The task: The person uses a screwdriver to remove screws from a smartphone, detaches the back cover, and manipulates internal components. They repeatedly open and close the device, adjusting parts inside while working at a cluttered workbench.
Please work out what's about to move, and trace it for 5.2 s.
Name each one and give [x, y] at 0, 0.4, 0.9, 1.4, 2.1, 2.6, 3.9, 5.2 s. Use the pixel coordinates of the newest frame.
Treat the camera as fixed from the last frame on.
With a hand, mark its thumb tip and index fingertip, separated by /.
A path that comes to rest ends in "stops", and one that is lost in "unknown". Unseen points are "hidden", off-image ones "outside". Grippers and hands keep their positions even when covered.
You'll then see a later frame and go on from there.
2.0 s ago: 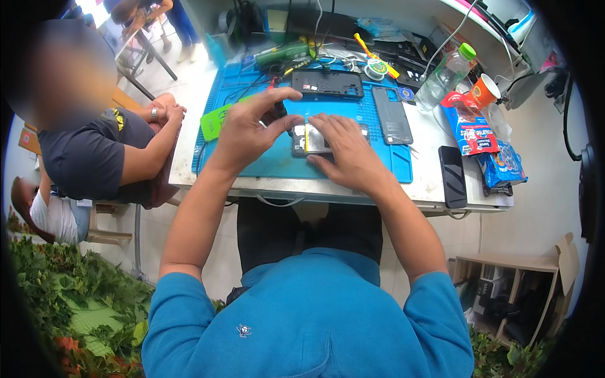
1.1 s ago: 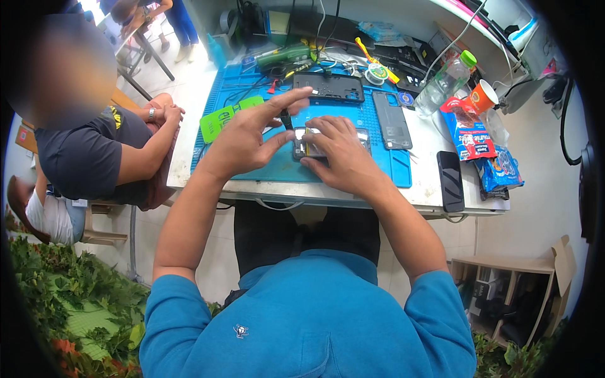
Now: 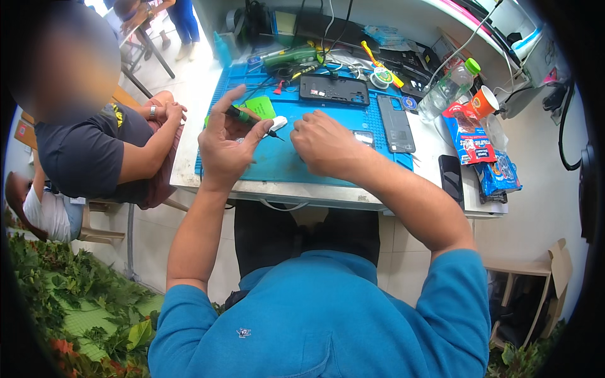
green and black precision screwdriver: [251, 121] [245, 124] [264, 122] [270, 119] [276, 115] [278, 116] [294, 114] [262, 112]
opened smartphone with exposed battery: [359, 140] [348, 144] [333, 150] [320, 146] [320, 147] [319, 147] [319, 146] [333, 146]
left hand: [267, 125]/[242, 89] [264, 127]/[237, 94] [284, 127]/[261, 92] [290, 126]/[270, 90] [293, 124]/[277, 85] [296, 127]/[283, 87] [303, 127]/[317, 87] [276, 113]/[258, 80]
right hand: [306, 148]/[308, 147] [304, 150]/[303, 142] [323, 130]/[324, 127] [319, 148]/[319, 142] [318, 150]/[321, 145] [320, 151]/[320, 145] [319, 149]/[321, 144] [309, 148]/[310, 145]

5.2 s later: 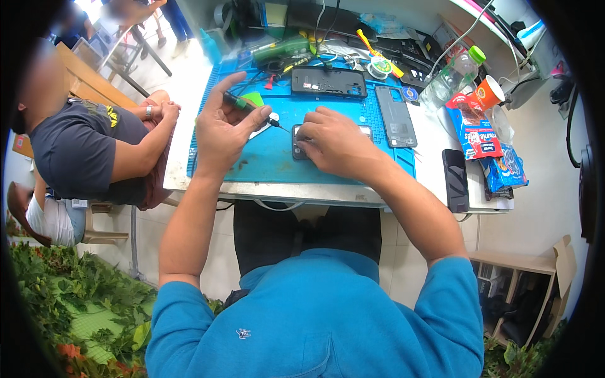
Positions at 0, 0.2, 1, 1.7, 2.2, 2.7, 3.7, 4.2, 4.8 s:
green and black precision screwdriver: [251, 110] [242, 113] [231, 116] [231, 117] [229, 117] [229, 117] [230, 117] [230, 120] [241, 119]
opened smartphone with exposed battery: [329, 143] [331, 142] hidden hidden [336, 158] [338, 155] [356, 135] [350, 140] [351, 144]
left hand: [266, 110]/[246, 77] [256, 113]/[233, 84] [247, 112]/[218, 87] [246, 113]/[218, 89] [242, 112]/[216, 90] [244, 113]/[217, 91] [244, 113]/[218, 91] [243, 115]/[217, 92] [255, 119]/[241, 114]
right hand: [303, 145]/[305, 142] [302, 145]/[306, 143] [300, 149]/[300, 138] [300, 150]/[301, 143] [300, 147]/[299, 139] [304, 146]/[305, 139] [299, 148]/[302, 142] [295, 151]/[297, 151] [304, 135]/[311, 128]

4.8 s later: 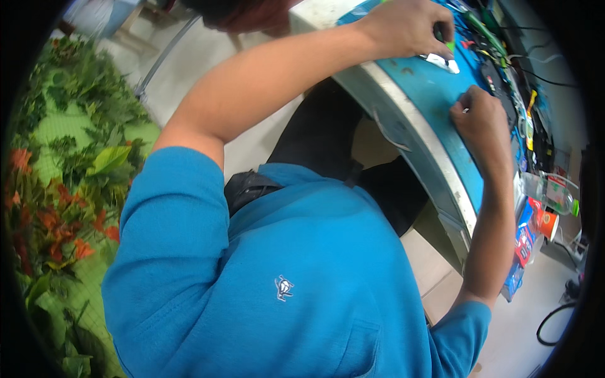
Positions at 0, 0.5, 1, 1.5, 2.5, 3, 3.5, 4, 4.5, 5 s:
green and black precision screwdriver: [441, 40] [296, 114] [226, 166] [225, 169] [230, 111] [408, 17] [434, 29] [432, 42] [426, 41] [424, 42]
opened smartphone with exposed battery: [475, 148] [476, 151] [479, 148] [483, 148] hidden hidden hidden [464, 154] [465, 132] [465, 132]
left hand: [455, 55]/[443, 37] [411, 6]/outside [237, 167]/[244, 178] [238, 168]/[243, 182] [237, 123]/[234, 135] [399, 20]/[398, 13] [441, 32]/[438, 32] [437, 46]/[436, 46] [430, 44]/[428, 44] [427, 42]/[426, 44]
right hand: [458, 104]/[465, 106] [463, 104]/[472, 106] [466, 106]/[475, 108] [467, 103]/[478, 107] [454, 109]/[462, 108] [450, 109]/[453, 107] [450, 112]/[453, 104] [453, 108]/[456, 101] [506, 99]/[506, 107] [499, 90]/[505, 87]

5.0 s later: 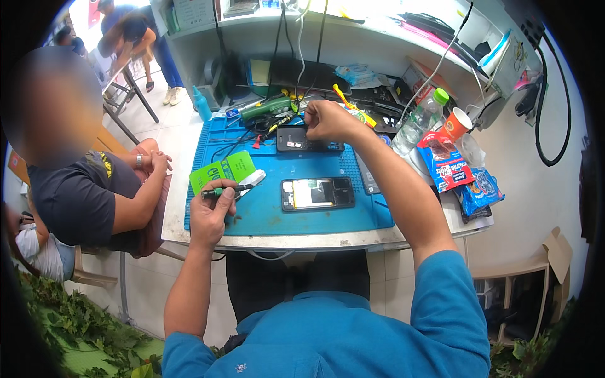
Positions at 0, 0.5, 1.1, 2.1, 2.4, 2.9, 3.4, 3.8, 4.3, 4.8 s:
green and black precision screwdriver: [230, 190] [227, 188] [249, 177] [273, 176] stops
opened smartphone with exposed battery: [318, 194] [318, 194] [317, 192] [320, 197] [318, 190] [319, 199] [324, 193] [312, 156] stops
left hand: [230, 189]/[234, 186] [229, 189]/[233, 182] [239, 183]/[243, 175] [283, 194]/[274, 193] [280, 178]/[274, 181] [258, 161]/[260, 173] [284, 197]/[289, 174] [305, 175]/[300, 163] [293, 163]/[300, 159] [299, 179]/[300, 171]
right hand: [309, 134]/[311, 124] [313, 124]/[315, 121] [347, 209]/[339, 174] [348, 218]/[349, 183] [344, 217]/[347, 182] [346, 221]/[349, 188] [347, 213]/[347, 180] [338, 137]/[330, 143] [319, 139]/[302, 152] [316, 140]/[307, 152]

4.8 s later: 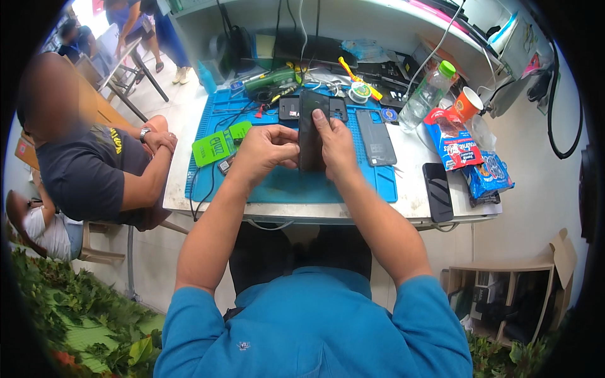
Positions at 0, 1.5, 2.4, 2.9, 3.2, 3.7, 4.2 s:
opened smartphone with exposed battery: [312, 130] [320, 129] [320, 128] [325, 132] [324, 131] [327, 129] [329, 128]
left hand: [299, 148]/[301, 140] [299, 159]/[295, 144] [294, 151]/[279, 124] [299, 157]/[289, 131] [301, 160]/[292, 130] [307, 162]/[296, 127] [307, 165]/[295, 123]
right hand: [318, 110]/[309, 123] [328, 108]/[317, 122] [340, 111]/[326, 119] [317, 110]/[320, 118] [317, 108]/[319, 116] [322, 106]/[321, 113] [322, 106]/[323, 111]

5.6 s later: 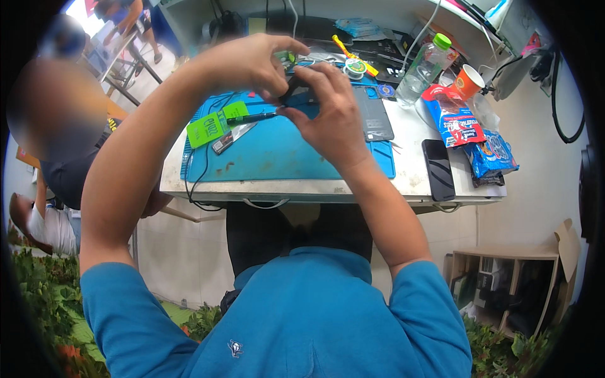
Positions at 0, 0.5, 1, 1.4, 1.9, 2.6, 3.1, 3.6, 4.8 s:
opened smartphone with exposed battery: [296, 89] [303, 86] [292, 85] [293, 86] [301, 84] [306, 84] [308, 86] [324, 92] [354, 149]
left hand: [276, 92]/[303, 56] [285, 92]/[316, 52] [280, 90]/[301, 62] [278, 93]/[301, 53] [284, 89]/[305, 42] [290, 89]/[303, 51] [289, 89]/[300, 57] [304, 97]/[313, 59] [331, 164]/[340, 151]
right hand: [286, 113]/[298, 70] [290, 109]/[308, 67] [284, 114]/[298, 71] [283, 112]/[297, 70] [288, 109]/[305, 68] [291, 108]/[310, 66] [294, 107]/[313, 67] [307, 107]/[332, 70] [367, 187]/[382, 147]

